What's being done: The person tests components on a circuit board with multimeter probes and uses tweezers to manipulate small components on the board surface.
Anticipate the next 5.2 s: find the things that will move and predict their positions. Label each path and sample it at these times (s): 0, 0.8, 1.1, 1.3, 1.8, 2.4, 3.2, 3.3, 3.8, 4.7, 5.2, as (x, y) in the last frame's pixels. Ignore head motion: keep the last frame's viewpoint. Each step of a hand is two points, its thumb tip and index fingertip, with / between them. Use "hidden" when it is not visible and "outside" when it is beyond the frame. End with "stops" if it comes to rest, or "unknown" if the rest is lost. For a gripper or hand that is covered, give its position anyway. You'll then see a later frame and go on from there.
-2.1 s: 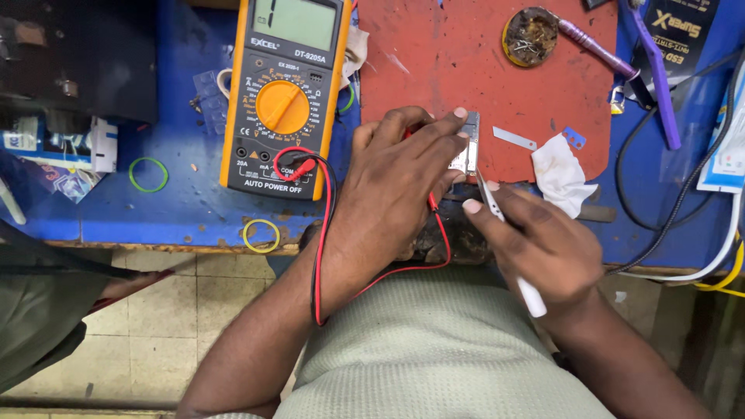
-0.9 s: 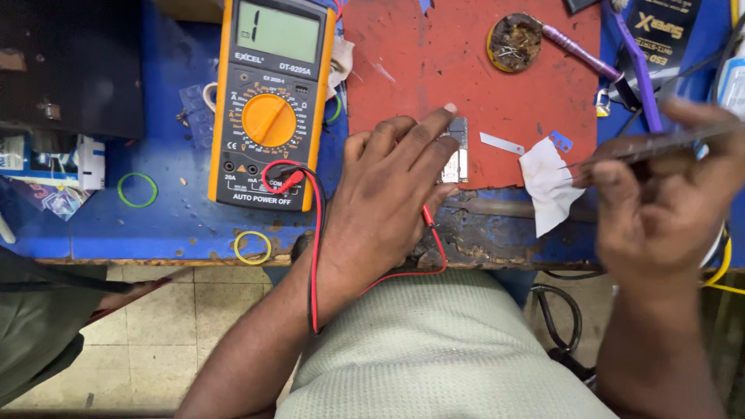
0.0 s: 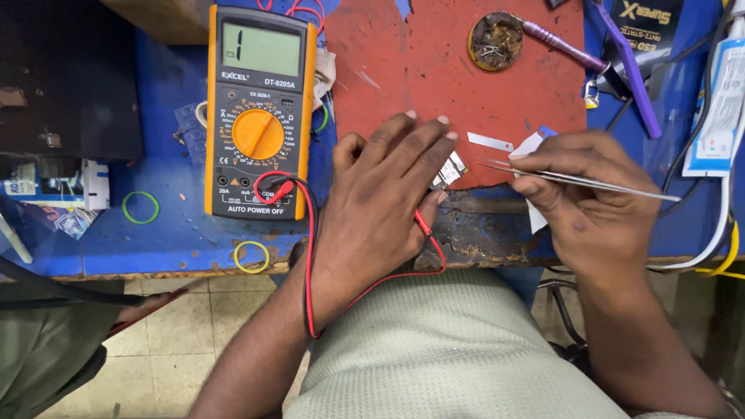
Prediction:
silver metal tweezers: (582, 182) (551, 167) (534, 168) (525, 171) (459, 230) (491, 215) (593, 181) (609, 154) (543, 144) (541, 176) (529, 194)
small circuit board: (446, 170) (436, 169) (435, 170) (436, 170) (435, 166) (432, 167) (431, 171) (433, 170) stops
left hand: (443, 200)/(450, 136) (437, 201)/(435, 167) (434, 201)/(433, 167) (431, 200)/(432, 167) (428, 200)/(429, 168) (424, 199)/(427, 168) (426, 201)/(426, 174) (426, 201)/(427, 175) (429, 196)/(429, 165) stops
right hand: (520, 176)/(531, 159) (496, 170)/(495, 157) (481, 171)/(487, 154) (482, 175)/(480, 161) (455, 208)/(450, 195) (472, 203)/(456, 182) (529, 173)/(534, 170) (565, 161)/(563, 154) (546, 161)/(550, 116) (497, 176)/(503, 167) (488, 183)/(492, 172)

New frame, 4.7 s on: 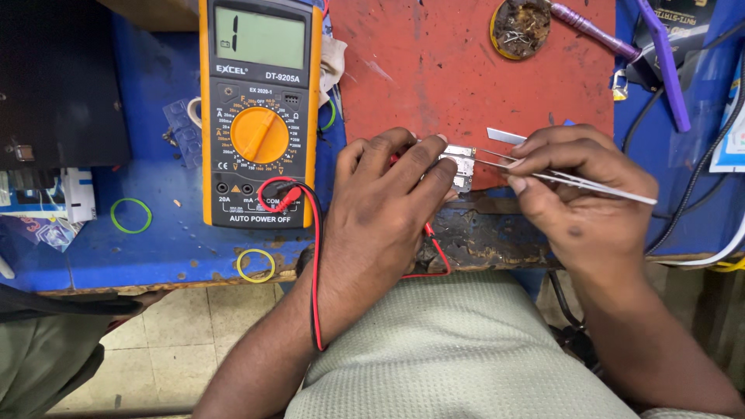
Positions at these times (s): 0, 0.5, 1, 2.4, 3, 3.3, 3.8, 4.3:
silver metal tweezers: (568, 178) (555, 198) (554, 205) (536, 220) (482, 232) (476, 232) (573, 181) (532, 217)
left hand: (446, 199)/(448, 168) (443, 199)/(448, 167) (431, 200)/(446, 165) (427, 199)/(444, 166) (427, 203)/(444, 166) (432, 204)/(442, 170) (443, 200)/(445, 163) (432, 200)/(445, 164)
right hand: (518, 176)/(525, 167) (509, 184)/(514, 173) (495, 193)/(502, 180) (488, 201)/(495, 188) (470, 213)/(471, 207) (474, 224)/(469, 210) (517, 167)/(539, 154) (491, 185)/(498, 176)

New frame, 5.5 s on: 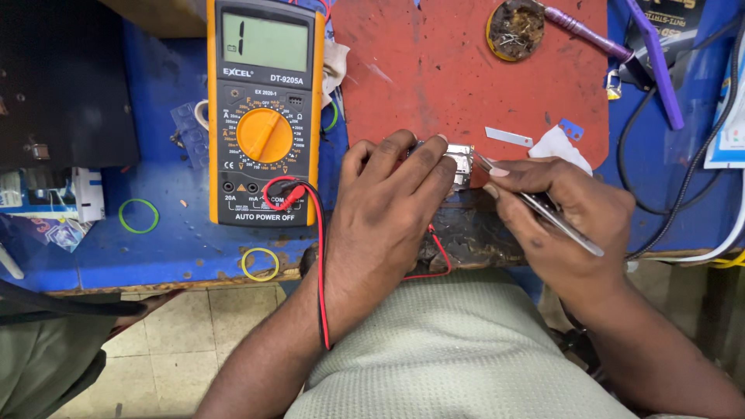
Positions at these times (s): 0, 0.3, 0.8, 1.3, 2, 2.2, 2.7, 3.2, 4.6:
silver metal tweezers: (539, 207) (557, 186) (550, 194) (486, 220) (539, 212) (538, 206) (507, 225) (476, 218) (572, 115)
red multimeter probe: (431, 228) (432, 226) (433, 226) (431, 223) (430, 226) (429, 224) (431, 223) (429, 222) (317, 312)
left hand: (432, 196)/(447, 159) (432, 196)/(449, 159) (429, 195)/(448, 157) (433, 194)/(448, 158) (438, 192)/(450, 162) (438, 192)/(449, 161) (431, 193)/(450, 158) (429, 192)/(451, 153) (339, 326)/(346, 322)
right hand: (502, 188)/(506, 174) (514, 174)/(519, 164) (505, 179)/(511, 168) (476, 204)/(473, 182) (499, 191)/(504, 176) (503, 186)/(512, 175) (484, 200)/(485, 181) (476, 209)/(468, 187) (622, 229)/(653, 234)

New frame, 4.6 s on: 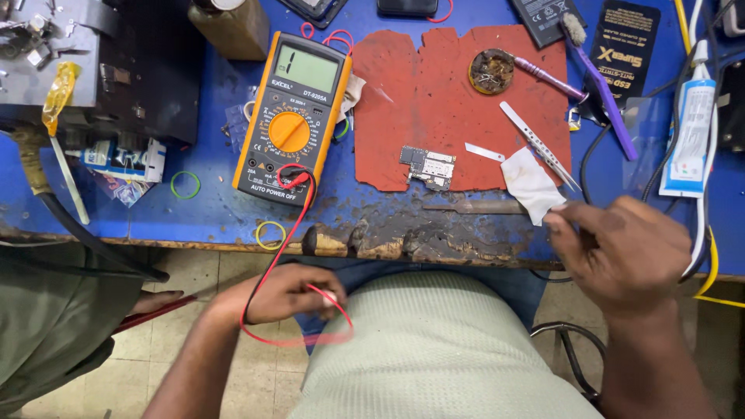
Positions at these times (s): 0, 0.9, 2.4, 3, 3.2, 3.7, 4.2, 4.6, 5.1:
red multimeter probe: (317, 292) (235, 274) (283, 301) (176, 333) (175, 334) (77, 387) (353, 193) (380, 189) (386, 180)
black multimeter probe: hidden hidden hidden (418, 294) (451, 306) (590, 209) (522, 183) (481, 198) (475, 187)
left hand: (333, 305)/(340, 307) (243, 284)/(249, 270) (301, 304)/(298, 301) (161, 369)/(194, 365) (187, 360)/(212, 355) (147, 361)/(109, 330) (374, 199)/(382, 193) (399, 191)/(402, 187) (403, 184)/(406, 174)
right hand: (551, 209)/(573, 212) (427, 190)/(424, 165) (365, 324)/(353, 289) (410, 314)/(398, 274) (449, 318)/(443, 290) (576, 215)/(597, 216) (510, 180)/(545, 167) (456, 200)/(493, 192) (453, 193)/(487, 183)

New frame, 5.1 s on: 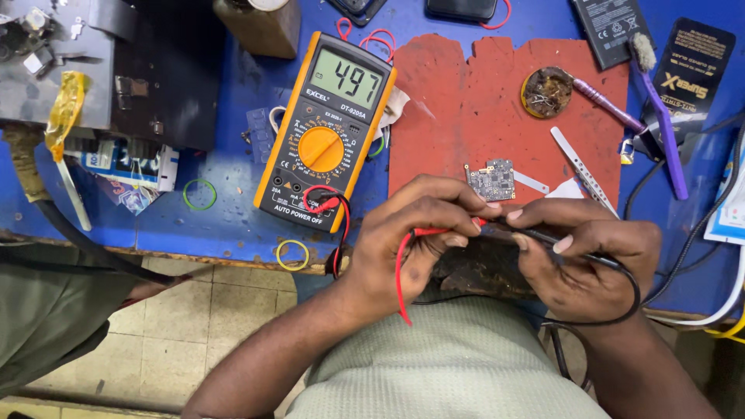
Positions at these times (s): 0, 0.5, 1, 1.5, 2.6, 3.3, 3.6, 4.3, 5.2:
red multimeter probe: (448, 228) (461, 177) (461, 182) (458, 179) stops
black multimeter probe: (547, 240) (587, 192) (560, 183) (546, 187) (551, 186) (548, 220) (544, 218) stops
left hand: (469, 236)/(474, 225) (469, 187)/(476, 161) (466, 192)/(473, 168) (464, 187)/(471, 160) stops
right hand: (517, 240)/(565, 239) (548, 185)/(565, 176) (531, 186)/(548, 170) (522, 185)/(522, 162) (528, 182)/(533, 164) (516, 210)/(532, 199) (513, 209)/(527, 195) stops

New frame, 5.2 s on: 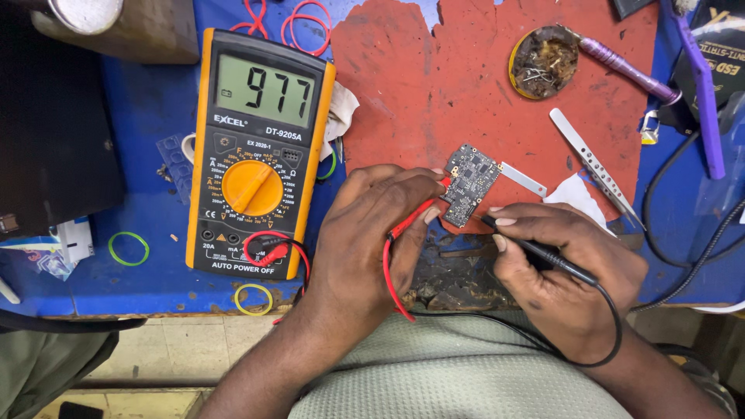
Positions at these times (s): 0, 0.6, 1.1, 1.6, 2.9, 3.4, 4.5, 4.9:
red multimeter probe: (418, 211) (416, 213) (418, 214) (417, 214) (406, 230) (416, 232) stops
black multimeter probe: (534, 249) (535, 250) (536, 250) (534, 251) hidden (598, 266) (571, 255) (564, 255)
purple toothbrush: (701, 76) (701, 76) (701, 76) (701, 76) outside (574, 248) (583, 249) (585, 251)
left hand: (432, 215)/(436, 189) (431, 216)/(435, 190) (430, 218)/(438, 193) (431, 219)/(435, 193) (421, 229)/(426, 213) (434, 233)/(433, 222) (437, 229)/(438, 221) (436, 228)/(437, 220)
right hand: (498, 235)/(514, 219) (498, 237)/(515, 220) (496, 237)/(514, 221) (496, 239)/(513, 225) (684, 137)/(713, 139) (571, 289)/(571, 270) (548, 276)/(558, 257) (541, 276)/(555, 260)

